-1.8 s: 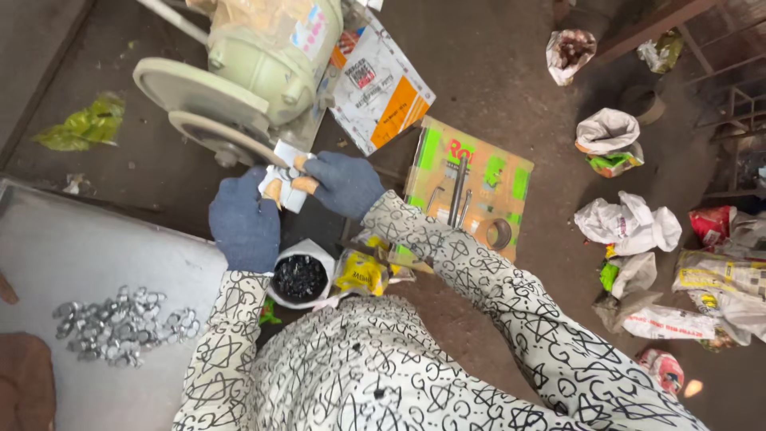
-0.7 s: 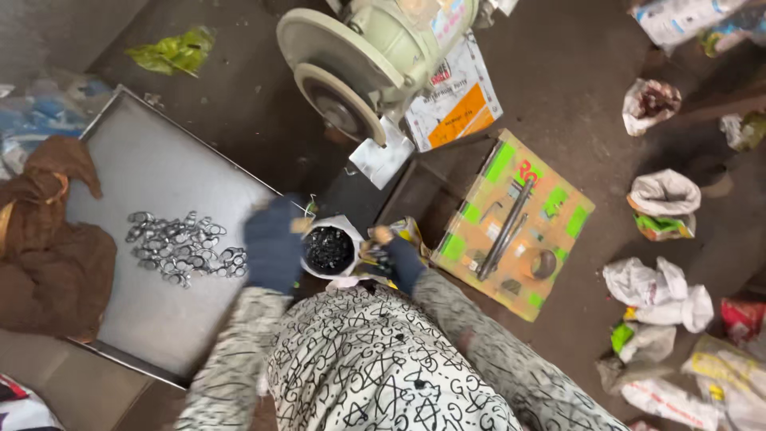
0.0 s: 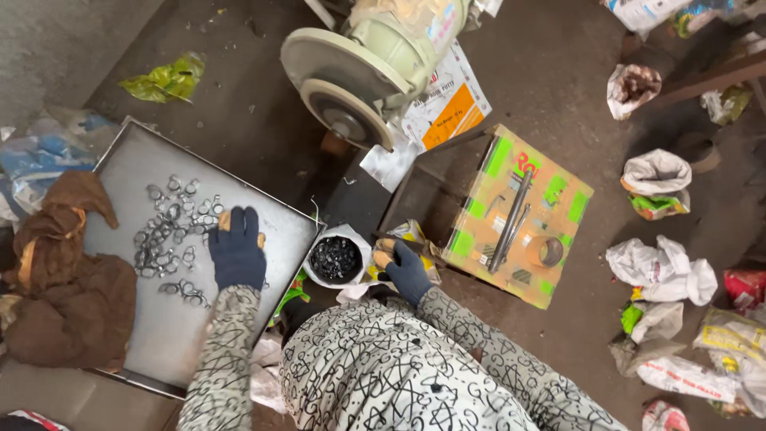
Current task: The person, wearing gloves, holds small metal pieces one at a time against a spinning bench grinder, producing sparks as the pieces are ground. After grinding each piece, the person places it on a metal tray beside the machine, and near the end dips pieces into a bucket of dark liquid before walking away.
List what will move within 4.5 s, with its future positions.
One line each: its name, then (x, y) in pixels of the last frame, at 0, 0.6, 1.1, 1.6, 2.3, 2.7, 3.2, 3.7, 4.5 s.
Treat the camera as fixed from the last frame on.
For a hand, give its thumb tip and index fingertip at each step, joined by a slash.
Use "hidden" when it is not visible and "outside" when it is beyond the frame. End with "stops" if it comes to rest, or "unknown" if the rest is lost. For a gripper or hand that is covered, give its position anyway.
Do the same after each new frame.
small metal piece: hidden (254, 242) (254, 242) (254, 242) (357, 216) (401, 153) (399, 147) hidden hidden
left hand: (267, 219)/(253, 184) (376, 190)/(368, 164) (372, 164)/(364, 155) (371, 176)/(371, 162) (349, 218)/(337, 197) (368, 164)/(367, 149) (370, 174)/(372, 149) (290, 180)/(264, 161) (367, 165)/(361, 148)
right hand: (370, 247)/(371, 236) (388, 202)/(392, 183) (388, 158)/(399, 138) (393, 157)/(381, 139) (366, 234)/(367, 211) (392, 163)/(402, 144) (397, 152)/(386, 132) (391, 228)/(377, 234) (389, 162)/(396, 142)

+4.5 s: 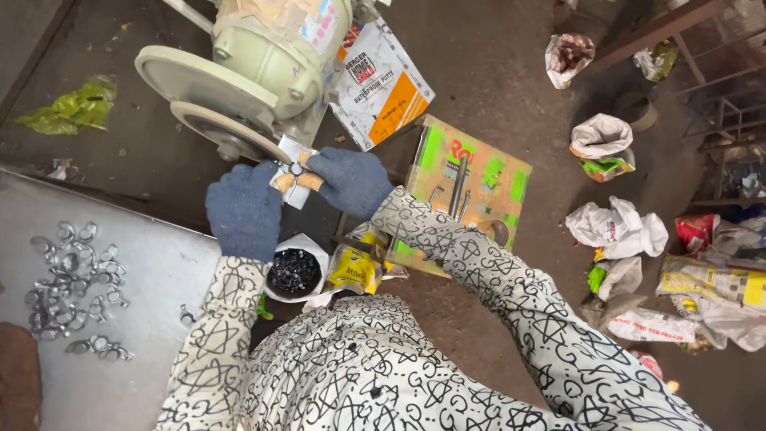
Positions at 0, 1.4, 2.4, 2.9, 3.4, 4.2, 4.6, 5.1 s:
small metal piece: hidden (250, 229) (294, 166) (345, 171) hidden hidden hidden hidden
small metal piece: (187, 316) (187, 316) (187, 316) (187, 316) (226, 262) (297, 166) (295, 166) hidden
left hand: (279, 183)/(270, 166) (255, 233)/(237, 197) (280, 179)/(265, 165) (304, 209)/(297, 193) (216, 280)/(196, 273) (283, 179)/(270, 173) (285, 186)/(271, 171) (311, 214)/(304, 201)
right hand: (291, 180)/(297, 158) (281, 263)/(281, 223) (284, 179)/(288, 158) (301, 155)/(300, 131) (273, 275)/(275, 244) (290, 180)/(295, 157) (288, 183)/(289, 162) (327, 186)/(319, 177)

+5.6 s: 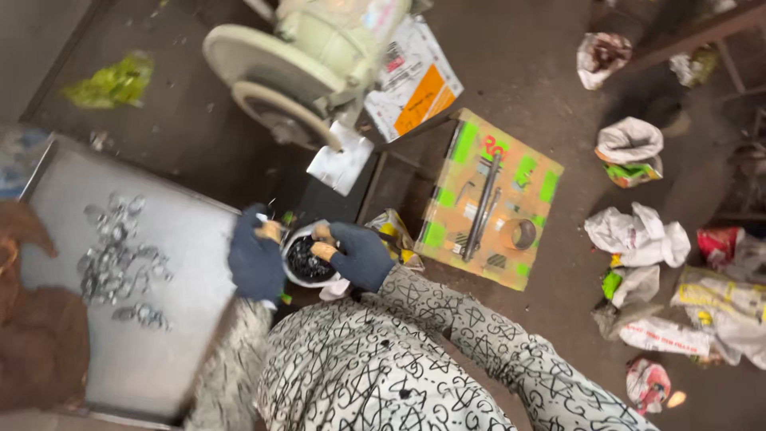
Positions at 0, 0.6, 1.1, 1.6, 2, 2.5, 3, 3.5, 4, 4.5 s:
small metal piece: (262, 218) (346, 152) (342, 151) hidden hidden hidden hidden hidden hidden hidden
small metal piece: hidden hidden hidden hidden (328, 215) (346, 154) (343, 153) hidden hidden hidden
small metal piece: hidden hidden hidden hidden (182, 261) (182, 261) (182, 261) (263, 217) (348, 170) (353, 152)
left hand: (271, 216)/(255, 198) (322, 165)/(310, 160) (335, 169)/(331, 156) (158, 229)/(140, 225) (319, 220)/(322, 188) (320, 172)/(316, 160) (333, 172)/(322, 156) (201, 251)/(186, 233) (329, 176)/(323, 153) (338, 164)/(323, 155)
right hand: (315, 249)/(323, 239) (341, 160)/(351, 137) (341, 168)/(328, 142) (341, 254)/(329, 256) (336, 225)/(333, 198) (340, 165)/(350, 143) (339, 158)/(326, 134) (316, 267)/(311, 261) (343, 185)/(347, 164) (345, 165)/(350, 139)

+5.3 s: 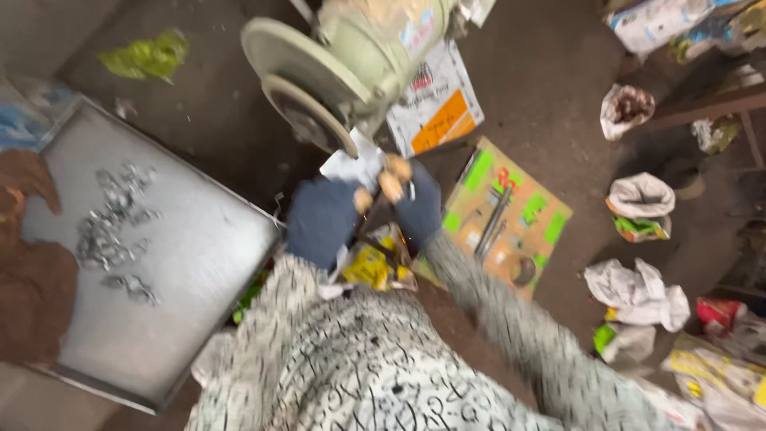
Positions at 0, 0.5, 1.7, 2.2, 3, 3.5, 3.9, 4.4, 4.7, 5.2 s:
small metal piece: hidden hidden (357, 163) (365, 235) hidden hidden hidden hidden hidden hidden
left hand: (358, 205)/(356, 191) (187, 192)/(180, 178) (333, 180)/(332, 160) (342, 227)/(329, 214) (197, 215)/(172, 195) (337, 180)/(333, 160) (334, 173)/(330, 161) (346, 174)/(343, 170) (248, 213)/(243, 204) (330, 219)/(321, 195)
right hand: (380, 167)/(385, 149) (318, 261)/(331, 240) (358, 171)/(353, 153) (373, 214)/(359, 213) (328, 246)/(324, 239) (352, 181)/(360, 156) (347, 171)/(364, 155) (352, 158)/(339, 136) (346, 241)/(330, 247) (325, 238)/(330, 216)

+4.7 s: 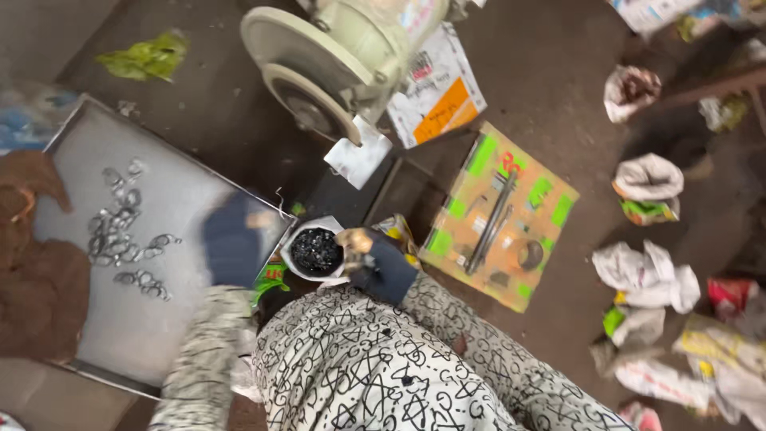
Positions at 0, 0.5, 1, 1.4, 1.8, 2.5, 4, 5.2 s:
small metal piece: hidden (328, 200) (364, 148) (360, 147) hidden hidden hidden hidden
left hand: (255, 204)/(250, 195) (337, 206)/(328, 183) (337, 157)/(331, 152) (358, 169)/(345, 160) (189, 131)/(153, 125) (343, 181)/(343, 143) (179, 202)/(160, 186) (345, 164)/(339, 148)
right hand: (354, 228)/(339, 234) (334, 225)/(337, 202) (354, 159)/(367, 139) (368, 150)/(358, 123) (355, 244)/(343, 245) (357, 184)/(360, 159) (333, 245)/(345, 229) (361, 148)/(355, 128)

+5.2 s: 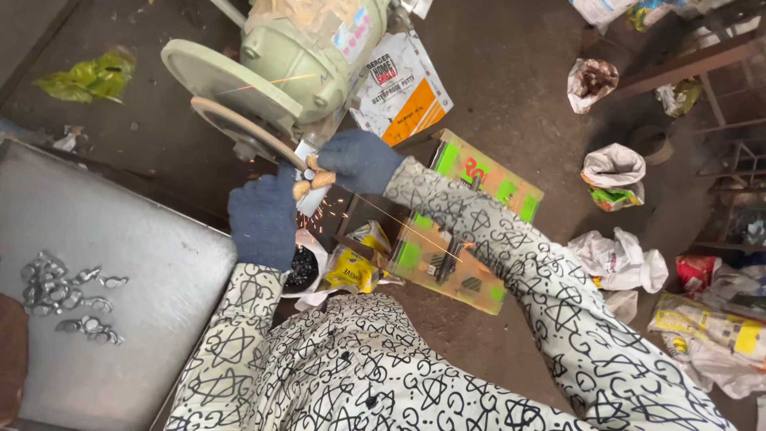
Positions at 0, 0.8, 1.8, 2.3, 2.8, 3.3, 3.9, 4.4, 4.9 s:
small metal piece: hidden hidden (309, 175) (316, 253) hidden hidden hidden hidden hidden
small metal piece: hidden hidden hidden hidden hidden (213, 248) (311, 194) (310, 206) (312, 175)
left hand: (295, 192)/(287, 177) (172, 276)/(167, 248) (290, 192)/(288, 176) (249, 231)/(253, 228) (148, 231)/(127, 214) (227, 250)/(205, 212) (293, 201)/(284, 182) (278, 210)/(253, 192) (294, 181)/(282, 175)
right hand: (303, 183)/(295, 164) (263, 296)/(260, 281) (308, 181)/(296, 164) (317, 240)/(303, 240) (283, 247)/(277, 245) (270, 291)/(269, 265) (304, 210)/(305, 178) (304, 223)/(310, 190) (298, 187)/(314, 166)

